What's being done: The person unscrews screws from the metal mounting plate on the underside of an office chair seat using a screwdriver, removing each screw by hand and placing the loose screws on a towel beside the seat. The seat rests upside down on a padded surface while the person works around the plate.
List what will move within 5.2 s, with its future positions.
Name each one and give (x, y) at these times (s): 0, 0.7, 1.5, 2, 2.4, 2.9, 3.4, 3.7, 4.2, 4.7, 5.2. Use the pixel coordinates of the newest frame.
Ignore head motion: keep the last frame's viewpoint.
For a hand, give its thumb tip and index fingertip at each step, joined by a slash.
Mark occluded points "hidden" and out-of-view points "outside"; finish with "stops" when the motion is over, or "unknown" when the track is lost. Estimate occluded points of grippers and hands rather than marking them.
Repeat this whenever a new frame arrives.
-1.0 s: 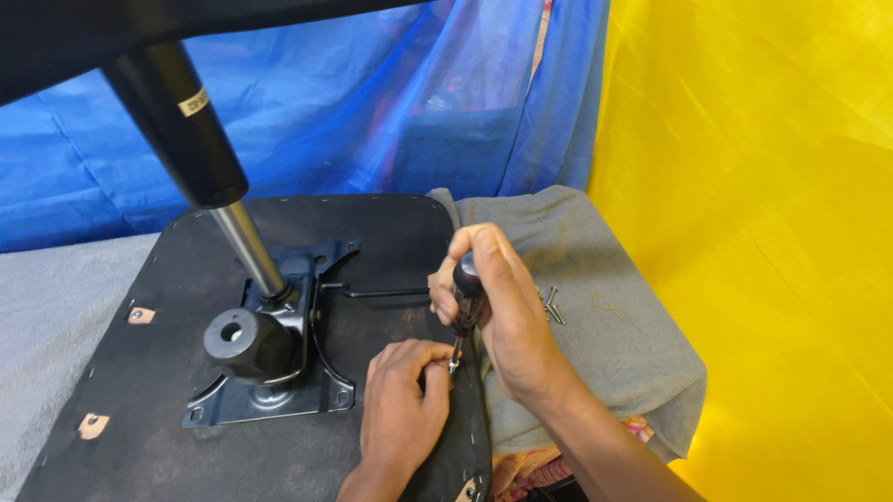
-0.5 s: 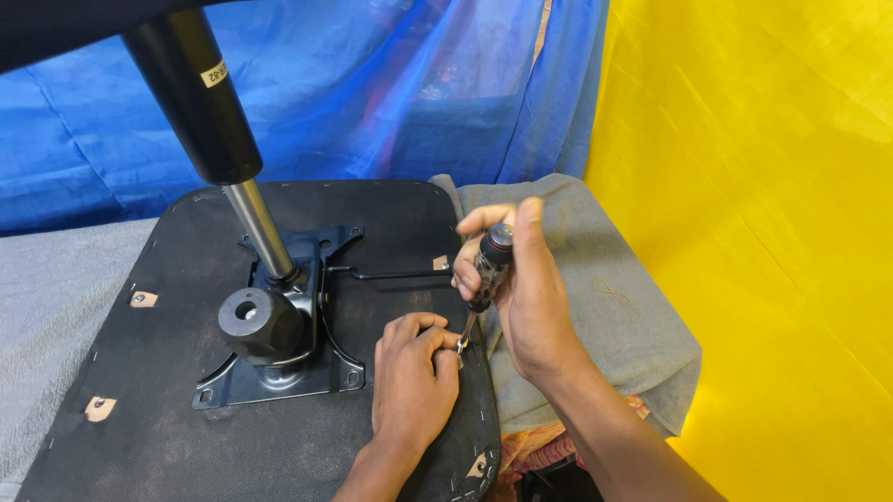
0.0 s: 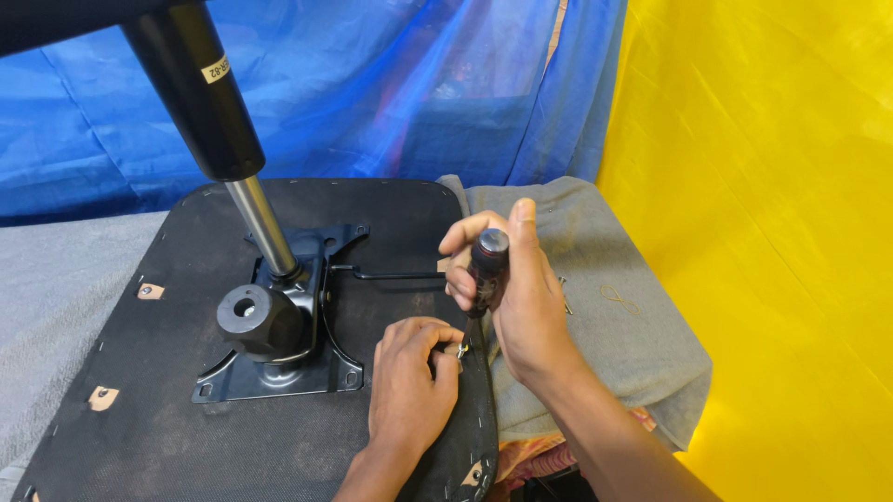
black-handled screwdriver: (483, 290) (478, 285) (489, 289) (486, 301) (489, 294) (483, 293) (497, 309) (530, 295) (575, 338) (564, 327) (511, 222)
left hand: (443, 353)/(454, 339) (446, 353)/(460, 332) (447, 354)/(457, 350) (474, 359)/(476, 335) (472, 353)/(470, 336) (479, 351)/(455, 350) (494, 377)/(476, 348) (478, 375)/(481, 357) (511, 331)/(509, 317) (521, 316)/(522, 307) (421, 217)/(427, 210)
right hand: (528, 203)/(454, 253) (502, 220)/(464, 256) (536, 202)/(462, 245) (532, 226)/(463, 270) (526, 224)/(480, 263) (516, 217)/(475, 264) (541, 223)/(462, 281) (570, 214)/(498, 268) (605, 264)/(552, 302) (593, 247)/(536, 288) (536, 126)/(499, 168)

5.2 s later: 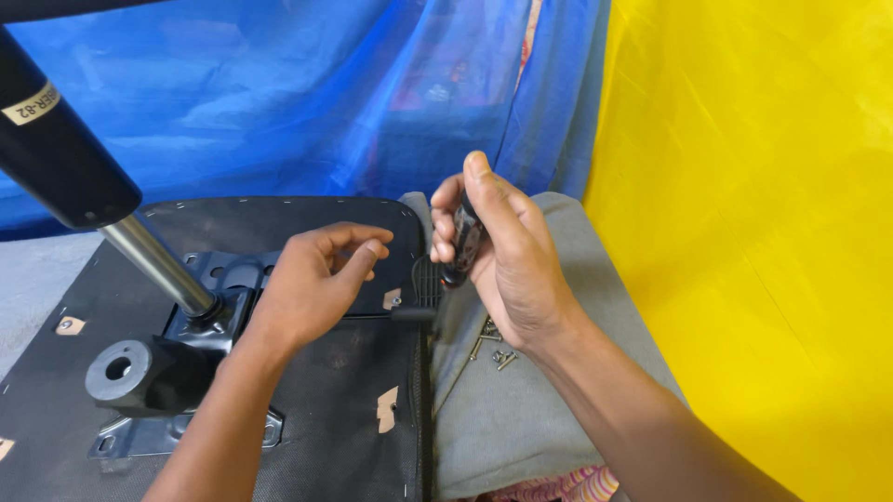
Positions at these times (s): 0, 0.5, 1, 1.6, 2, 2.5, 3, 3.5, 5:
black-handled screwdriver: (455, 268) (406, 229) (408, 235) (400, 236) (390, 237) (394, 238) (385, 239) (400, 229) (394, 235)
silver screw: (396, 300) (396, 300) (396, 300) (390, 292) (388, 286) (381, 289) (371, 282) (380, 282) (396, 293)
left hand: (377, 247)/(387, 237) (396, 255)/(411, 253) (402, 263)/(413, 255) (410, 270)/(403, 258) (405, 266)/(408, 249) (420, 260)/(393, 255) (412, 262)/(407, 242) (405, 260)/(411, 245) (394, 301)/(397, 288)
right hand: (482, 160)/(443, 205) (400, 155)/(390, 187) (404, 168)/(390, 196) (397, 156)/(375, 189) (369, 174)/(370, 183) (389, 166)/(368, 211) (361, 140)/(360, 203) (383, 147)/(388, 203) (382, 164)/(387, 178)

